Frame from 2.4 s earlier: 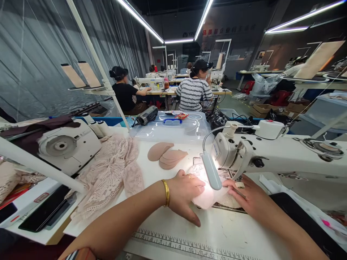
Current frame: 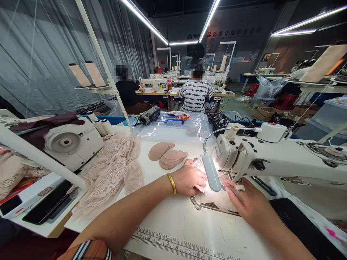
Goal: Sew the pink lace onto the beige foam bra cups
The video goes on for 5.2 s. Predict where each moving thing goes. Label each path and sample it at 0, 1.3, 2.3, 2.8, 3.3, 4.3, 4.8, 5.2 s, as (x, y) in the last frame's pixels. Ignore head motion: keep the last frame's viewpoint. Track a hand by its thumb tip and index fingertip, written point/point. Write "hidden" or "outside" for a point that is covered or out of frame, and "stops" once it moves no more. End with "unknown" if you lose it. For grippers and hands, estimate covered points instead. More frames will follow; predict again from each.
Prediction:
beige foam bra cup with pink lace: (215, 192) (209, 186) (203, 171) (198, 164) stops
pink lace piece: (133, 176) (133, 176) (133, 176) (124, 186) (156, 204) outside (177, 232) (179, 232)
beige foam bra cup: (175, 155) (175, 155) (175, 155) (175, 155) (175, 155) (175, 155) (171, 157) (173, 174)
left hand: (200, 189)/(198, 191) (200, 194)/(198, 193) (207, 188)/(204, 186) (153, 204)/(152, 190) (151, 211)/(147, 208) (180, 234)/(167, 220) (165, 153)/(163, 153) (167, 174)/(169, 171)
right hand: (228, 190)/(223, 187) (226, 194)/(220, 191) (219, 191)/(213, 189) unknown

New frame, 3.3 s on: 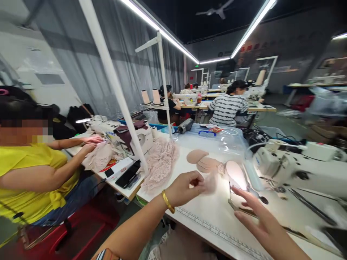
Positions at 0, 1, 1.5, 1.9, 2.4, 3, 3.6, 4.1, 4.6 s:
pink lace piece: (209, 184) (228, 226) (220, 214) (222, 213) (222, 222) (234, 190) (227, 190) (224, 188) (225, 188)
beige foam bra cup: (209, 164) (209, 164) (204, 162) (209, 176) (221, 200) (231, 186) (236, 199) (237, 202) (238, 203)
left hand: (205, 188)/(200, 187) (230, 204)/(215, 200) (203, 155)/(202, 156) (210, 170)/(211, 169) (244, 219)/(242, 196) (227, 187)/(221, 187) (235, 199)/(228, 197) (239, 201)/(234, 199) (241, 202)/(236, 199)
right hand: (233, 209)/(230, 189) (244, 196)/(240, 204) (237, 189)/(235, 199) (244, 187)/(239, 192) (237, 206)/(235, 197) (253, 192)/(244, 188) (254, 199)/(241, 199) (256, 206)/(244, 207) (258, 204)/(246, 204)

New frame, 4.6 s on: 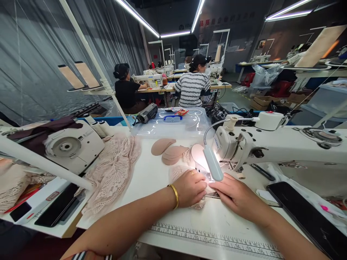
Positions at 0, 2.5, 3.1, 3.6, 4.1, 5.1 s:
pink lace piece: (190, 183) (194, 233) (193, 226) (203, 246) (203, 236) (222, 239)
beige foam bra cup: (206, 186) (195, 259) (199, 259) outside (201, 258) (225, 246)
left hand: (206, 192)/(202, 189) (192, 220)/(186, 205) (193, 226)/(193, 206) (188, 221)/(197, 213) (194, 227)/(197, 206) (202, 241)/(204, 245)
right hand: (221, 190)/(211, 192) outside/(210, 229) outside/(209, 238) (223, 223)/(213, 203) (213, 232)/(218, 196) (222, 198)/(224, 198)

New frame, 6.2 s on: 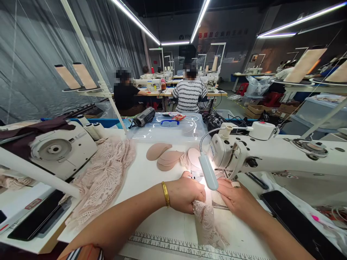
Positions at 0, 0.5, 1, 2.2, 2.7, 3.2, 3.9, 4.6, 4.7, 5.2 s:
pink lace piece: (209, 217) (208, 211) (210, 205) (214, 193) (213, 194) (210, 194) (208, 194) stops
beige foam bra cup: (213, 202) (211, 200) (210, 198) (208, 187) (208, 188) (207, 188) stops
left hand: (197, 210)/(194, 209) (197, 202)/(191, 202) (190, 193)/(190, 197) unknown
right hand: (222, 191)/(208, 189) (225, 193)/(210, 188) (221, 197)/(209, 196) (226, 189)/(218, 187) (224, 191)/(214, 188) (224, 194)/(217, 201) (224, 196)/(218, 203) (223, 193)/(213, 197) (223, 193)/(211, 195) (223, 193)/(214, 197)

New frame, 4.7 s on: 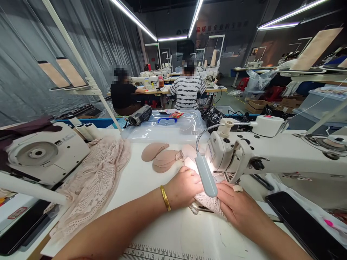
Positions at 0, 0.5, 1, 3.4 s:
right hand: (224, 197)/(211, 199) (224, 197)/(214, 202) (223, 198)/(213, 200) (222, 199)/(222, 210)

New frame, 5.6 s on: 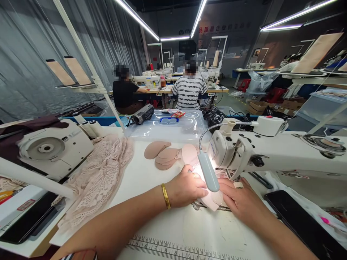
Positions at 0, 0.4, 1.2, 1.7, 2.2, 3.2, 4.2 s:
pink lace piece: (210, 191) (211, 192) (214, 192) (215, 193) (212, 193) (202, 179) (185, 167)
beige foam bra cup: (210, 198) (211, 197) (210, 194) (211, 195) (204, 182) (199, 167) (197, 161)
left hand: (195, 188)/(200, 193) (193, 188)/(197, 194) (198, 186)/(202, 188) (197, 187)/(199, 192) (204, 201)/(200, 202) (202, 182)/(201, 185) (202, 186)/(199, 187)
right hand: (227, 193)/(211, 186) (225, 191)/(210, 183) (226, 186)/(220, 184) (226, 186)/(220, 183) (225, 196)/(219, 200) (220, 191)/(217, 196) (219, 191)/(218, 195)

